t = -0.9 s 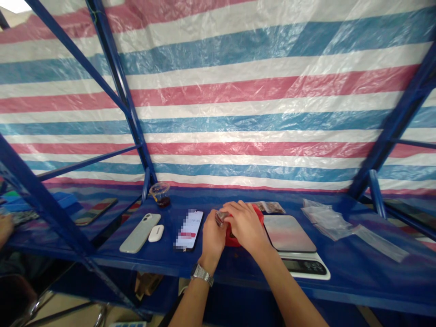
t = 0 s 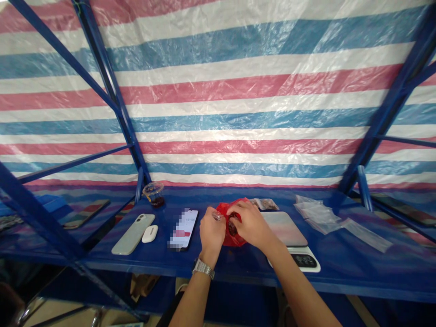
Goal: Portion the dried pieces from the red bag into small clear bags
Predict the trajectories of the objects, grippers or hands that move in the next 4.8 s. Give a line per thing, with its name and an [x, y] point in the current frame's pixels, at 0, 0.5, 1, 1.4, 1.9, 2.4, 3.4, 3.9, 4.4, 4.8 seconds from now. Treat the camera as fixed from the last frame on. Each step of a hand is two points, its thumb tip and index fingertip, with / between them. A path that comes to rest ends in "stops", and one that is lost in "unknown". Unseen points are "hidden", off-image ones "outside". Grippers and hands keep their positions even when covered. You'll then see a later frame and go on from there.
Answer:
small clear zip bag: [215, 218] [213, 217] [209, 217] [210, 220] [217, 221] [234, 219] [270, 216] [284, 229] stops
small clear scoop cup: [232, 224] [234, 224] [235, 224] [235, 222] [225, 211] [220, 208] [234, 229] stops
right hand: [233, 219]/[227, 218] [228, 222]/[227, 222] [240, 226]/[229, 219] [238, 225]/[231, 219] [230, 214]/[223, 208] [227, 208]/[220, 203] [271, 200]/[268, 201] [299, 208]/[295, 208] [304, 211]/[297, 211] [299, 211]/[292, 213]

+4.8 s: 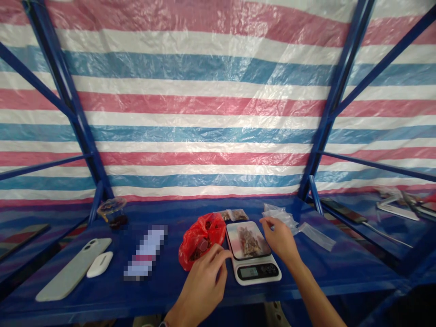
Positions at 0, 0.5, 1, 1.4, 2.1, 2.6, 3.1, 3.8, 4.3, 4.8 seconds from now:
small clear zip bag: [248, 240] [247, 238] [229, 238] [205, 248] [213, 240] [244, 241] [245, 239] [245, 239] [237, 231] [204, 239]
left hand: [222, 262]/[238, 256] [222, 261]/[237, 255] [224, 241]/[221, 238] [210, 247]/[218, 252] [214, 254]/[208, 232] [212, 260]/[214, 244] [208, 255]/[211, 240] [224, 267]/[236, 265] [219, 246]/[216, 233] [202, 236]/[208, 238]
right hand: [264, 220]/[259, 222] [254, 225]/[252, 223] [228, 225]/[226, 217] [207, 235]/[200, 233] [220, 236]/[218, 237] [254, 232]/[254, 237] [263, 221]/[261, 224] [257, 225]/[257, 232] [242, 216]/[243, 219] [202, 221]/[199, 226]

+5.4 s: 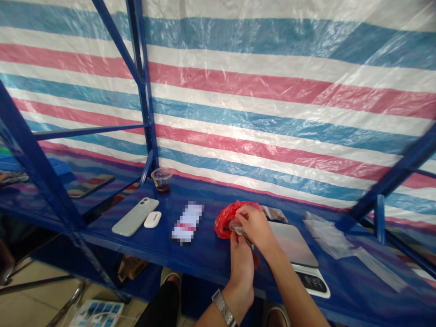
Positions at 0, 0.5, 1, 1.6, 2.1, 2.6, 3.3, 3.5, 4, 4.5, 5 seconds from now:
red plastic bag of dried pieces: [229, 220] [229, 220] [229, 220] [229, 220] [229, 220] [229, 220] [229, 220] [235, 214] [239, 217] [247, 220] [247, 220]
small clear zip bag: [238, 229] [248, 227] [281, 232] [287, 241] [287, 241] [287, 241] [221, 220] [220, 224] [220, 220] [225, 215] [228, 220]
small clear scoop cup: hidden hidden hidden hidden hidden hidden hidden hidden [240, 223] [246, 212] [236, 214]
left hand: [242, 232]/[248, 230] [251, 232]/[245, 221] [259, 241]/[254, 218] [265, 251]/[263, 231] [261, 251]/[261, 232] [265, 252]/[268, 238] [227, 224]/[222, 209] [225, 223]/[221, 219] [224, 218]/[226, 218] [233, 214]/[228, 203] [235, 219]/[233, 205]
right hand: [238, 215]/[234, 218] [250, 214]/[246, 211] [291, 221]/[289, 220] [312, 228]/[306, 229] [306, 229]/[304, 238] [300, 229]/[299, 237] [242, 218]/[238, 217] [239, 224]/[232, 214] [244, 229]/[233, 215] [251, 217]/[250, 205] [245, 218]/[229, 213]

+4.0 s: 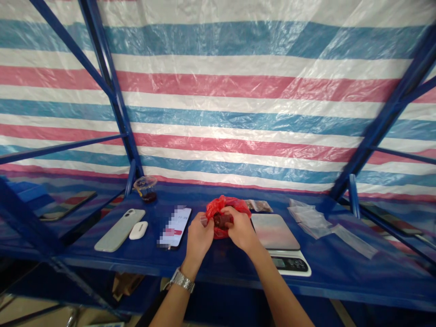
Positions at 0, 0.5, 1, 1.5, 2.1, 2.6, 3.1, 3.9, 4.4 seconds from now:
small clear zip bag: [205, 221] [208, 216] [212, 220] [202, 215] [257, 207] [274, 233] [274, 233] [271, 232] [262, 228]
small clear scoop cup: [227, 221] [227, 209] [217, 213] [224, 218] hidden hidden [229, 218] stops
left hand: [210, 218]/[212, 218] [216, 213]/[211, 203] [218, 218]/[216, 205] [211, 208]/[202, 198] [221, 210]/[215, 199] [233, 220]/[237, 214] [244, 233]/[250, 225] [251, 236]/[253, 231] [255, 231]/[253, 235]
right hand: [230, 226]/[218, 213] [231, 213]/[230, 202] [225, 216]/[209, 213] [224, 217]/[219, 212] [256, 211]/[255, 207] [288, 214]/[284, 209] [299, 210]/[294, 210] [267, 226]/[265, 219] [260, 224]/[254, 216]

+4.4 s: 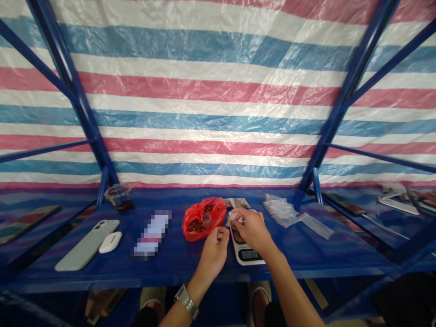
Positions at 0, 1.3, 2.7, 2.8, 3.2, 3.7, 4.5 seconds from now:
small clear zip bag: [236, 224] [215, 227] [252, 197] [246, 200] stops
small clear zip bag: hidden hidden hidden hidden [281, 209] [213, 230] [178, 211]
left hand: [231, 228]/[230, 233] [209, 215]/[216, 218] [199, 215]/[205, 218] [197, 216]/[203, 218] [199, 217]/[205, 220] [218, 233]/[217, 215] [174, 212]/[179, 212]
right hand: [236, 221]/[231, 214] [219, 213]/[220, 218] [249, 192]/[249, 192] [251, 196]/[249, 196] [282, 212]/[278, 207] [217, 227]/[212, 225] [215, 215]/[219, 219]

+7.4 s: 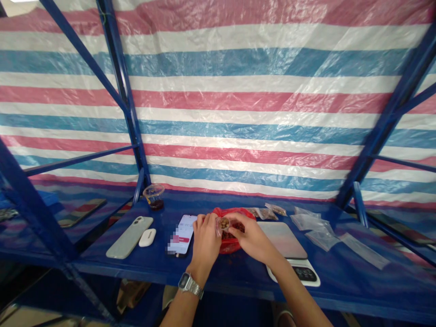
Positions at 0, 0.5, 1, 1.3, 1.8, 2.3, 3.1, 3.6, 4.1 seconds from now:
small clear zip bag: [218, 228] [225, 230] [223, 229] [211, 220] [213, 253] [216, 244] [220, 232] [216, 231] [214, 231]
small clear scoop cup: [225, 223] [228, 225] [227, 224] [239, 216] [233, 232] [230, 231] [223, 225] [221, 223] [237, 223]
left hand: [217, 225]/[220, 224] [228, 233]/[231, 224] [231, 228]/[229, 228] [219, 215]/[218, 219] [222, 232]/[221, 239] unknown
right hand: [232, 230]/[222, 221] [238, 231]/[221, 226] [240, 230]/[220, 226] [244, 221]/[232, 213] [242, 239]/[228, 234] [233, 241]/[222, 232] [232, 230]/[216, 222] [230, 226]/[215, 219] [243, 227]/[231, 218]

